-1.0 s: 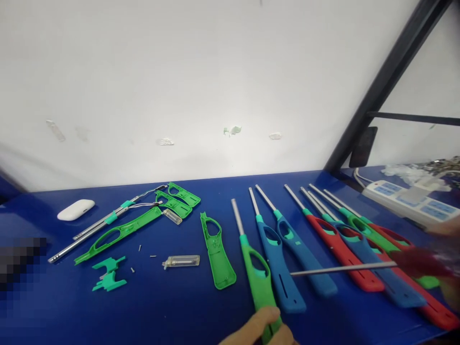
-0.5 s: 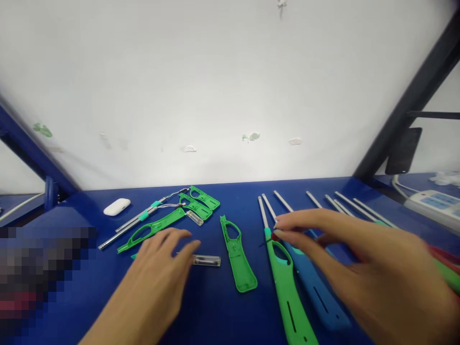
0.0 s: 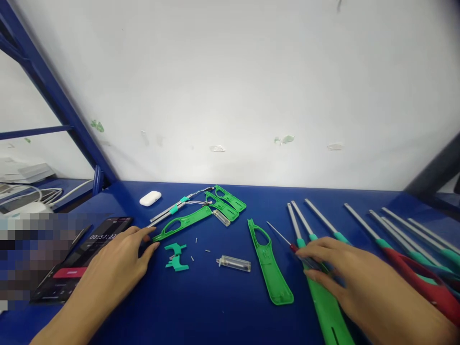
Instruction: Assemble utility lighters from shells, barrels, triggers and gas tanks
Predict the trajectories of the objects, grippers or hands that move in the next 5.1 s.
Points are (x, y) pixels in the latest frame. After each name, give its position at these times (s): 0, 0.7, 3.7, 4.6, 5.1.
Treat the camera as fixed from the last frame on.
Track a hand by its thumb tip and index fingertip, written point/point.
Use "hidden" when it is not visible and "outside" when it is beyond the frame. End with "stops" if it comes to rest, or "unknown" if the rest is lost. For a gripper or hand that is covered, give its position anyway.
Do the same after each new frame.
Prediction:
red-handled screwdriver: (293, 248) (276, 250) stops
green lighter shell half: (221, 206) (221, 206) (244, 328) stops
metal barrel with teal collar and wires: (172, 213) (172, 213) (159, 325) (154, 324) (154, 321)
left hand: (153, 239)/(155, 233) (191, 234)/(195, 230) outside/(127, 327) (175, 325)/(187, 299) (169, 325)/(185, 317)
right hand: (314, 265)/(294, 255) (279, 274)/(271, 263) (257, 344)/(224, 320) (257, 340)/(226, 315) (257, 342)/(224, 316)

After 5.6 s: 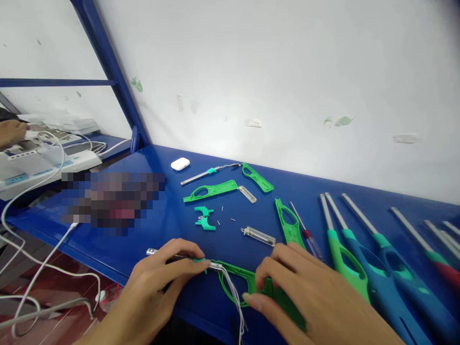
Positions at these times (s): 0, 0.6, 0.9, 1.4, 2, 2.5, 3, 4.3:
left hand: (190, 263)/(208, 271) (195, 262)/(209, 270) (193, 262)/(213, 259) (192, 264)/(216, 263) (187, 266)/(215, 263) (188, 265)/(215, 260) (188, 263)/(213, 259) (180, 263)/(219, 262)
right hand: (257, 292)/(259, 299) (258, 288)/(247, 295) (257, 281)/(249, 291) (268, 278)/(250, 286) (264, 291)/(260, 264) (281, 276)/(272, 291) (286, 268)/(274, 283) (274, 272)/(262, 277)

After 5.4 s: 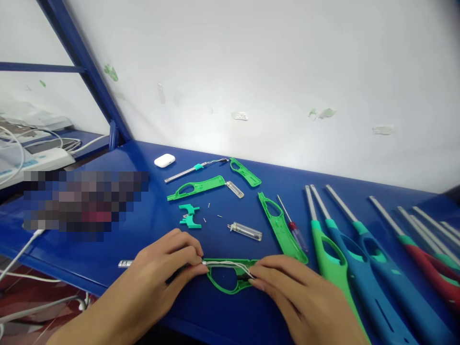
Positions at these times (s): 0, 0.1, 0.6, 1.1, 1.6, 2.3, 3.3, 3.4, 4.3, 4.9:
metal barrel with teal collar and wires: (164, 264) (165, 263) (167, 261) (168, 259) (168, 258) (174, 259) (174, 259) (174, 259) (171, 257) (165, 263)
teal plastic trigger: (190, 222) (190, 222) (190, 222) (190, 222) (190, 222) (191, 224) (222, 264) (222, 263) (225, 270) (232, 279)
left hand: (206, 259)/(202, 273) (206, 258)/(203, 270) (207, 260)/(202, 267) (205, 257)/(201, 268) (204, 259)/(205, 266) (193, 229)/(197, 223) (229, 258)/(214, 267) (231, 258)/(218, 264) (199, 261)/(219, 263) (212, 269)/(226, 276)
right hand: (265, 279)/(249, 279) (264, 279)/(248, 277) (261, 284)/(249, 276) (261, 275)/(249, 284) (271, 278)/(249, 280) (260, 279)/(247, 276) (260, 281)/(247, 278) (261, 281)/(247, 278) (262, 280)/(249, 279) (259, 279)/(251, 289)

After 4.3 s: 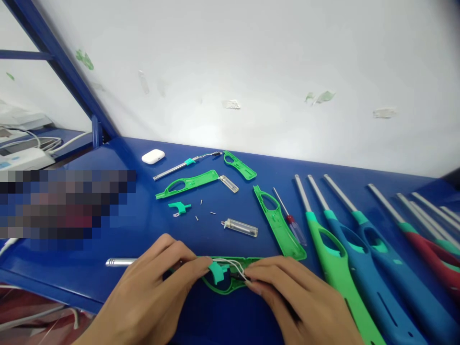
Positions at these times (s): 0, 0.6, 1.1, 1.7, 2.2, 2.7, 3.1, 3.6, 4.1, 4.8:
green lighter shell half: (241, 272) (242, 271) (238, 271) (240, 267) (235, 285) (233, 285) (233, 284) (233, 282) (233, 279) (235, 275)
metal barrel with teal collar and wires: (156, 263) (149, 271) (143, 272) (141, 277) (145, 271) stops
teal plastic trigger: (218, 272) (224, 281) (220, 283) (221, 284) (221, 277) (221, 276) (222, 280) (222, 279) stops
left hand: (189, 264)/(211, 265) (203, 272)/(219, 279) (197, 266)/(212, 279) (200, 266)/(212, 280) (200, 269)/(217, 276) (201, 266)/(219, 274) (199, 271)/(217, 276) (192, 266)/(213, 271) (180, 271)/(212, 266) (185, 268)/(217, 269)
right hand: (258, 279)/(244, 280) (255, 280)/(246, 291) (248, 287)/(244, 298) (247, 288)/(249, 300) (249, 279)/(239, 288) (251, 279)/(236, 279) (227, 289)/(222, 273) (228, 284)/(222, 272) (230, 286)/(226, 273) (239, 286)/(228, 280)

